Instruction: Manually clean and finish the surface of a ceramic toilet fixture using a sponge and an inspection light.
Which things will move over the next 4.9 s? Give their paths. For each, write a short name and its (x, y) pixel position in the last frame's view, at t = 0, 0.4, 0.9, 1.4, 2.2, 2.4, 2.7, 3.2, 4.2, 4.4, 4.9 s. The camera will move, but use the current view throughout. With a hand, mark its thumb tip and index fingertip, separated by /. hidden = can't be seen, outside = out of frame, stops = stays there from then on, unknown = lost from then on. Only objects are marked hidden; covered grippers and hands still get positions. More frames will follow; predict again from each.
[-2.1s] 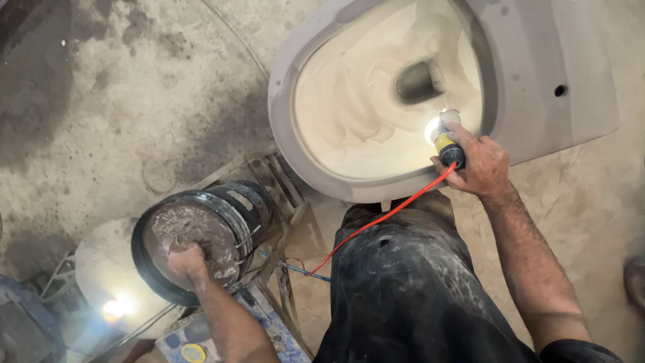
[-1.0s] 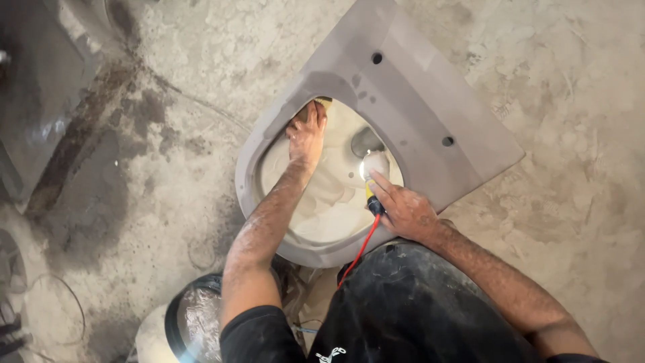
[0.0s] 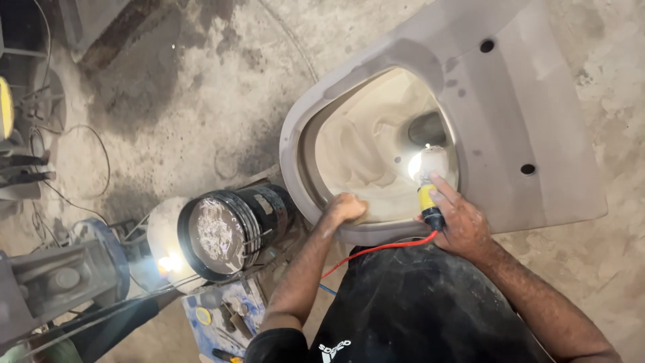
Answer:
yellow sponge: (361, 210) (419, 189) (213, 207) (206, 226) (197, 253) (187, 242) (300, 196) (427, 221) (360, 174) (366, 166) (389, 235)
inspection lamp with yellow holder and red cord: (428, 194) (424, 197) (425, 197) (424, 180) (422, 179) (428, 174) (435, 176) (432, 173) (437, 189) (444, 195) (411, 183)
left hand: (363, 202)/(357, 206) (430, 170)/(434, 180) (199, 218)/(202, 208) (240, 248)/(230, 259) (201, 252)/(196, 246) (175, 245)/(170, 241) (285, 213)/(299, 186) (412, 228)/(431, 225) (347, 184)/(362, 168) (355, 177)/(365, 159) (375, 239)/(389, 241)
right hand: (417, 218)/(433, 191) (409, 218)/(429, 198) (415, 214)/(433, 191) (412, 200)/(429, 175) (412, 197)/(430, 173) (416, 190)/(440, 165) (422, 193)/(453, 167) (425, 190)/(449, 165) (430, 205)/(453, 179) (438, 208)/(462, 184) (408, 197)/(423, 176)

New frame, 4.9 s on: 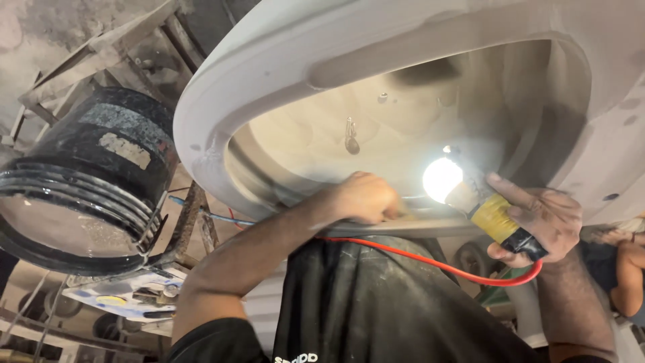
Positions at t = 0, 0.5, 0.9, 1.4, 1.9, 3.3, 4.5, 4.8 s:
yellow sponge: (395, 209) (369, 177) (342, 144) (339, 185) (371, 187) (283, 233) (89, 291) (431, 129)
inspection lamp with yellow holder and red cord: (489, 212) (489, 206) (497, 191) (435, 217) (436, 216) (445, 220) (493, 225) (485, 244)
left hand: (378, 217)/(394, 216) (287, 198)/(289, 193) (324, 160)/(322, 158) (330, 193)/(332, 187) (362, 210)/(369, 209) (285, 270)/(277, 230) (83, 305)/(52, 263) (398, 157)/(435, 137)
right hand: (490, 244)/(514, 203) (496, 244)/(516, 207) (505, 221)/(524, 184) (439, 250)/(452, 212) (440, 247)/(453, 213) (444, 240)/(464, 211) (460, 243)/(492, 236) (452, 257)/(485, 258)

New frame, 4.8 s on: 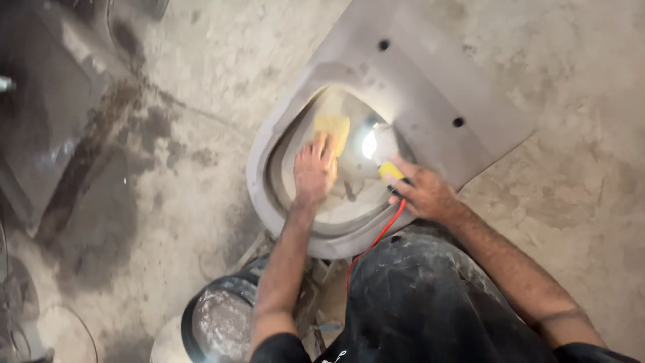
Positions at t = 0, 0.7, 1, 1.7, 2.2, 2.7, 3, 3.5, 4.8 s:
yellow sponge: (331, 135) (282, 195) (366, 213) (307, 170) (316, 104) (311, 193) (357, 187) (333, 160) (364, 164)
inspection lamp with yellow holder and red cord: (388, 169) (383, 169) (381, 173) (374, 166) (373, 162) (372, 165) (374, 167) (378, 165) (377, 161)
left hand: (331, 159)/(333, 136) (292, 188)/(291, 197) (363, 203)/(363, 207) (294, 177)/(291, 166) (321, 122)/(321, 108) (320, 201)/(307, 190) (364, 182)/(355, 190) (328, 189)/(325, 165) (372, 164)/(365, 164)
right hand: (390, 197)/(388, 175) (391, 194)/(380, 171) (387, 197)/(379, 174) (386, 191)/(373, 166) (387, 189)/(369, 165) (384, 189)/(370, 165) (385, 195)/(375, 169) (386, 192)/(376, 166) (382, 188)/(375, 163)

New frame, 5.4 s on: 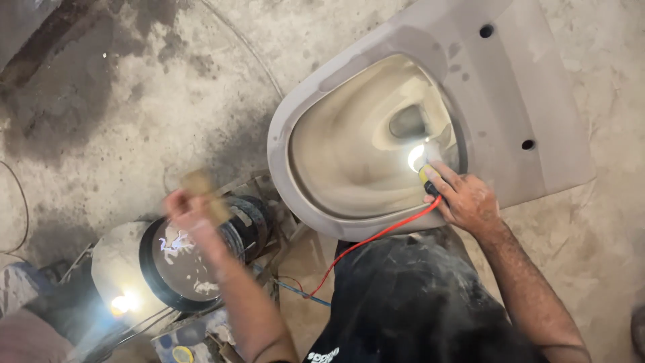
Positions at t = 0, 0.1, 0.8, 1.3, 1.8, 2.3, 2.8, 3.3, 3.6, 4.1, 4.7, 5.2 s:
yellow sponge: (205, 196) (169, 225) (210, 238) (185, 223) (410, 118) (409, 96) (390, 134) (411, 139) (370, 133) (416, 107) (456, 122) (440, 120)
inspection lamp with yellow holder and red cord: (426, 172) (426, 171) (447, 159) (448, 167) (434, 171) (431, 167) (432, 167) (434, 173) (431, 164) (429, 164) (424, 173) (421, 176)
left hand: (202, 198)/(187, 190) (163, 225)/(154, 230) (217, 233)/(210, 238) (186, 216)/(170, 222) (394, 130)/(407, 106) (408, 111)/(414, 89) (387, 148)/(387, 135) (403, 134)/(406, 133) (352, 137)/(360, 125) (413, 112)/(407, 98) (454, 134)/(459, 115) (433, 126)/(433, 122)
right hand: (427, 194)/(429, 168) (427, 196)/(427, 169) (445, 180)/(453, 159) (444, 188)/(452, 166) (425, 195)/(433, 170) (430, 194)/(431, 167) (430, 197)/(433, 170) (432, 201)/(436, 176) (424, 194)/(427, 171) (424, 191)/(428, 167) (421, 200)/(424, 180) (423, 204)/(423, 184)

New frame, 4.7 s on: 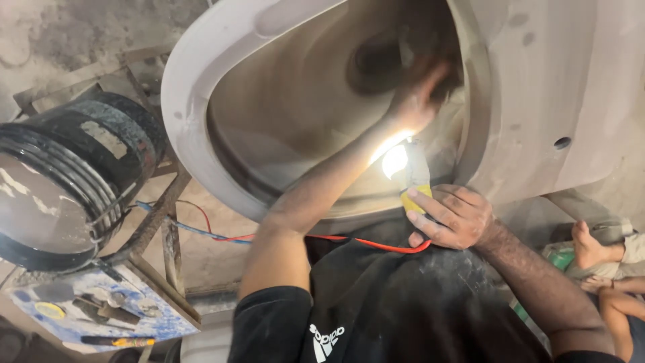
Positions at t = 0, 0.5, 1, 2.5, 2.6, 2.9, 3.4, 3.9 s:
yellow sponge: (446, 81) (428, 77) (352, 78) (232, 156) (94, 243) (101, 249) (128, 217) (87, 266)
inspection lamp with yellow holder and red cord: (414, 195) (411, 199) (415, 188) (423, 186) (426, 190) (434, 191) (452, 176) (444, 177)
left hand: (439, 96)/(454, 71) (417, 86)/(418, 78) (330, 91)/(331, 54) (196, 165)/(196, 149) (60, 252)/(68, 240) (118, 240)/(75, 246) (135, 213)/(132, 211) (76, 264)/(71, 247)
right hand: (406, 233)/(415, 207) (408, 240)/(413, 213) (406, 226)/(412, 200) (415, 210)/(422, 186) (417, 212)/(425, 189) (434, 207)/(437, 190) (443, 186)/(462, 174) (444, 199)/(448, 172)

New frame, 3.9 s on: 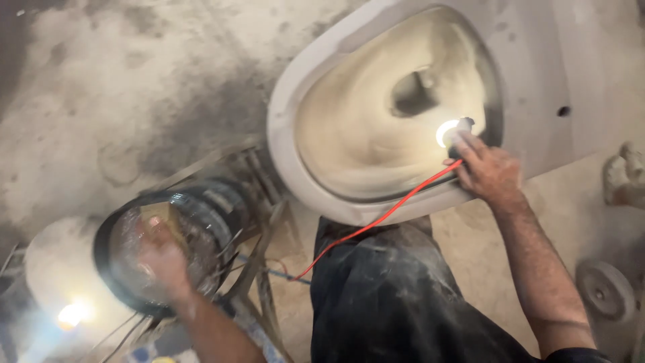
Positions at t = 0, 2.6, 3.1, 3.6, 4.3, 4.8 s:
yellow sponge: (161, 224) hidden hidden hidden (365, 12) (402, 97)
inspection lamp with yellow holder and red cord: (456, 144) (429, 41) (426, 56) (446, 90) (432, 116) (440, 169)
right hand: (459, 165)/(458, 137) (433, 77)/(429, 57) (433, 73)/(430, 57) (437, 120)/(443, 102) (416, 145)/(428, 127) (418, 202)/(425, 190)

